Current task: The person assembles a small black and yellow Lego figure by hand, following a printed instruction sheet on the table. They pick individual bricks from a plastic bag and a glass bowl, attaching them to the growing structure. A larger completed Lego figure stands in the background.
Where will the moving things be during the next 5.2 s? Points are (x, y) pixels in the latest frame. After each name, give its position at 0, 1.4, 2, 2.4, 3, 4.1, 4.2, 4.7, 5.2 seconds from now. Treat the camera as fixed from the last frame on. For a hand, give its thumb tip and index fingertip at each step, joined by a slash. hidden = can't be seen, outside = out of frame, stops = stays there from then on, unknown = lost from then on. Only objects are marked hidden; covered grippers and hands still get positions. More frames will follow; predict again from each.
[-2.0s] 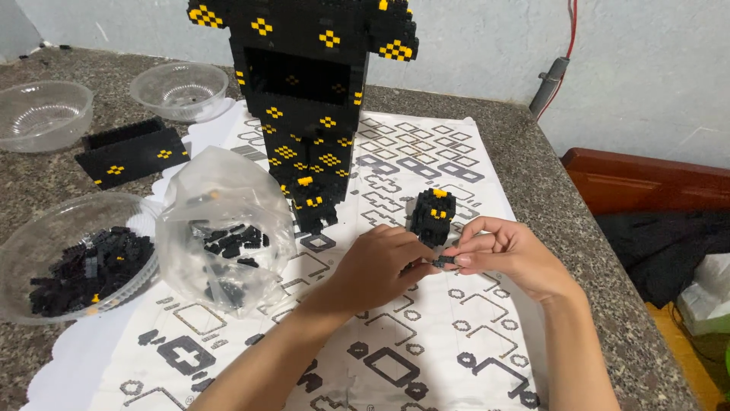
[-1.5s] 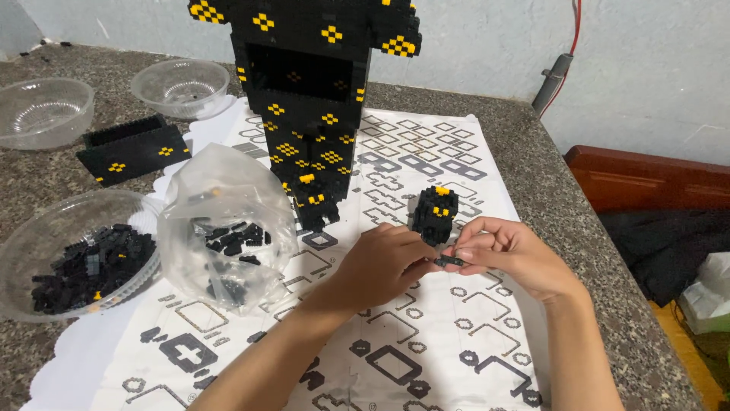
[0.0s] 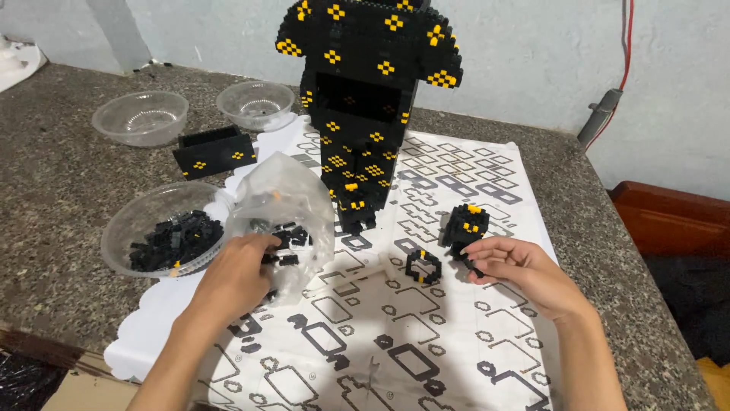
clear plastic bag of black bricks: (281, 226) (281, 228) (280, 227) (269, 225) (276, 215) (274, 222) (272, 223) (267, 232) (265, 234)
left hand: (262, 273)/(275, 245) (275, 250)/(285, 226) (258, 256)/(272, 220) (257, 252)/(263, 202) (278, 216)/(296, 193) (281, 256)/(290, 216) (278, 265)/(286, 224) (258, 296)/(263, 276) (248, 303)/(264, 280)

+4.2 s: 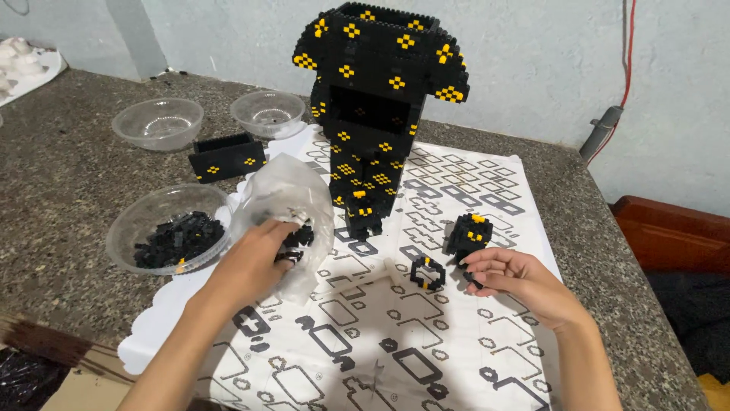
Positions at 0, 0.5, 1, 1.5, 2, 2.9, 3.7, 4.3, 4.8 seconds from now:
small black brick assembly: (469, 275) (470, 276) (471, 276) (470, 276) (471, 278) (471, 278) (479, 271) (483, 262) (476, 248)
left hand: (287, 266)/(296, 227) (267, 296)/(272, 276) (258, 302)/(273, 280) (274, 294)/(279, 281) (276, 296)/(285, 279) (263, 301)/(270, 267) (311, 247)/(314, 239) (467, 243)/(465, 237) (462, 237)/(463, 228)
right hand: (478, 278)/(464, 261) (480, 275)/(465, 262) (480, 274)/(465, 262) (480, 273)/(464, 261) (479, 277)/(465, 262) (478, 277)/(465, 262) (489, 274)/(476, 256) (490, 265)/(479, 254) (485, 253)/(480, 236)

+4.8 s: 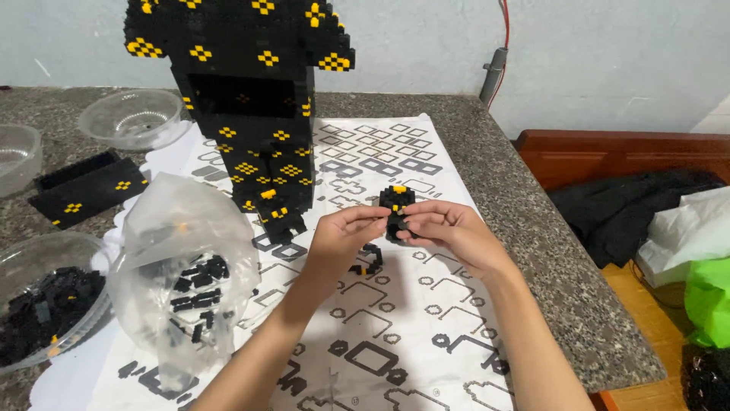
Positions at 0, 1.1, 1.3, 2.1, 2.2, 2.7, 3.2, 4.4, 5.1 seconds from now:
small black brick assembly: (403, 226) (419, 213) (415, 213) (408, 211) (406, 211) (395, 217) (391, 219) (389, 225) (407, 258)
left hand: (386, 219)/(386, 208) (238, 189)/(241, 180) (266, 182)/(271, 173) (360, 198)/(359, 191) (365, 203)/(362, 195) (387, 217)/(384, 207) (381, 218)/(385, 209) (385, 222)/(386, 217) (320, 280)/(308, 267)
right hand: (412, 229)/(404, 211) (427, 205)/(416, 196) (422, 202)/(410, 199) (413, 211)/(403, 201) (410, 214)/(403, 203) (404, 224)/(398, 207) (400, 227)/(393, 210) (394, 235)/(391, 214) (414, 272)/(405, 266)

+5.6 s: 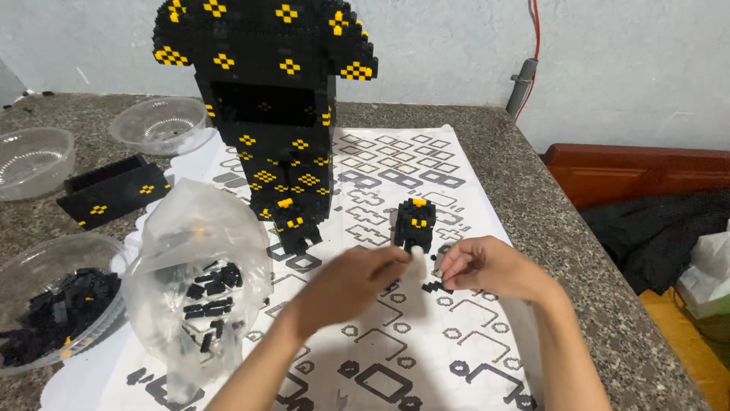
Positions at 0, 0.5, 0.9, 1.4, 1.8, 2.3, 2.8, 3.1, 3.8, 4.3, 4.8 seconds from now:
small white plastic hammer: (413, 260) (438, 255) (431, 267) (433, 278) (436, 273) (428, 278) (439, 268) (427, 277) (427, 261) (433, 274) (427, 282)
left hand: (403, 263)/(410, 273) (415, 258)/(424, 274) (409, 266)/(409, 281) (412, 276)/(407, 290) (420, 268)/(418, 285) (415, 276)/(408, 277) (422, 266)/(421, 278) (409, 278)/(408, 274) (405, 263)/(405, 276) (418, 272)/(414, 282) (414, 283)/(412, 282)

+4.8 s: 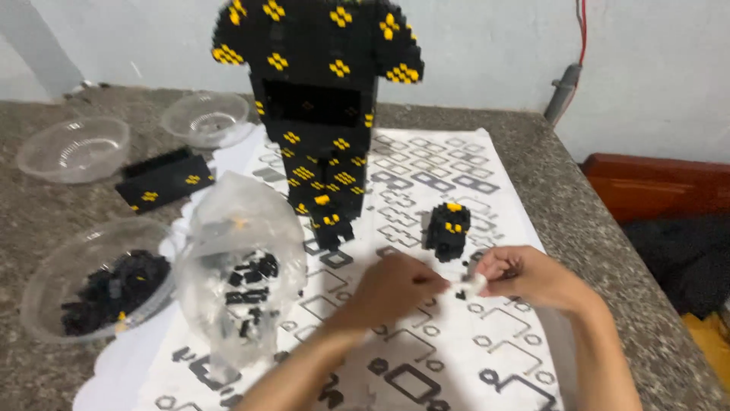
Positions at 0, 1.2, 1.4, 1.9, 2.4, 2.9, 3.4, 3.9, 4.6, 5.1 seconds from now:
small black brick assembly: (463, 289) (447, 281) (446, 275) (469, 257) (472, 254) (468, 254) (463, 250) (473, 246) (457, 267) (443, 272)
small white plastic hammer: (461, 285) (401, 267) stops
left hand: (449, 286)/(445, 285) (223, 279)/(229, 284) (226, 276)/(247, 265) (233, 271)/(249, 257) (228, 275)/(243, 252) (341, 246)/(361, 234) (434, 248)/(433, 234) (441, 246)/(438, 233) (443, 252)/(452, 247) (437, 282)/(431, 283)
right hand: (482, 295)/(473, 278) (457, 292)/(446, 274) (464, 291)/(443, 264) (480, 270)/(467, 236) (482, 267)/(470, 233) (479, 267)/(467, 240) (476, 265)/(465, 239) (480, 255)/(473, 234) (461, 276)/(456, 277) (448, 284)/(456, 295)

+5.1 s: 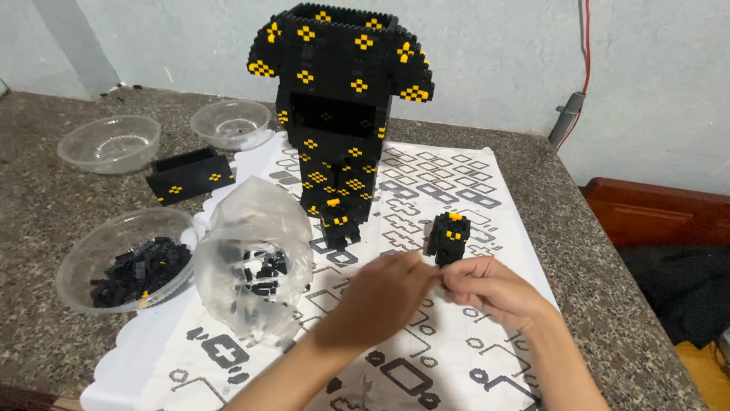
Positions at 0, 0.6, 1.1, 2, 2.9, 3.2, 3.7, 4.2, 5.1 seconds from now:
small black brick assembly: (440, 274) (431, 260) (431, 256) (442, 255) (455, 249) (456, 250) (457, 250) (449, 253) (448, 258)
left hand: (433, 281)/(429, 282) (390, 372)/(419, 354) (295, 271)/(293, 257) (306, 287)/(312, 286) (417, 223)/(431, 224) (421, 241)/(428, 224) (434, 254)/(440, 243) (437, 261)/(438, 245) (437, 264)/(441, 252)
right hand: (444, 286)/(451, 296) (442, 263)/(430, 256) (444, 261)/(432, 252) (455, 257)/(440, 245) (461, 257)/(453, 237) (459, 257)/(453, 238) (465, 260)/(455, 238) (458, 266)/(453, 239) (456, 270)/(454, 243)

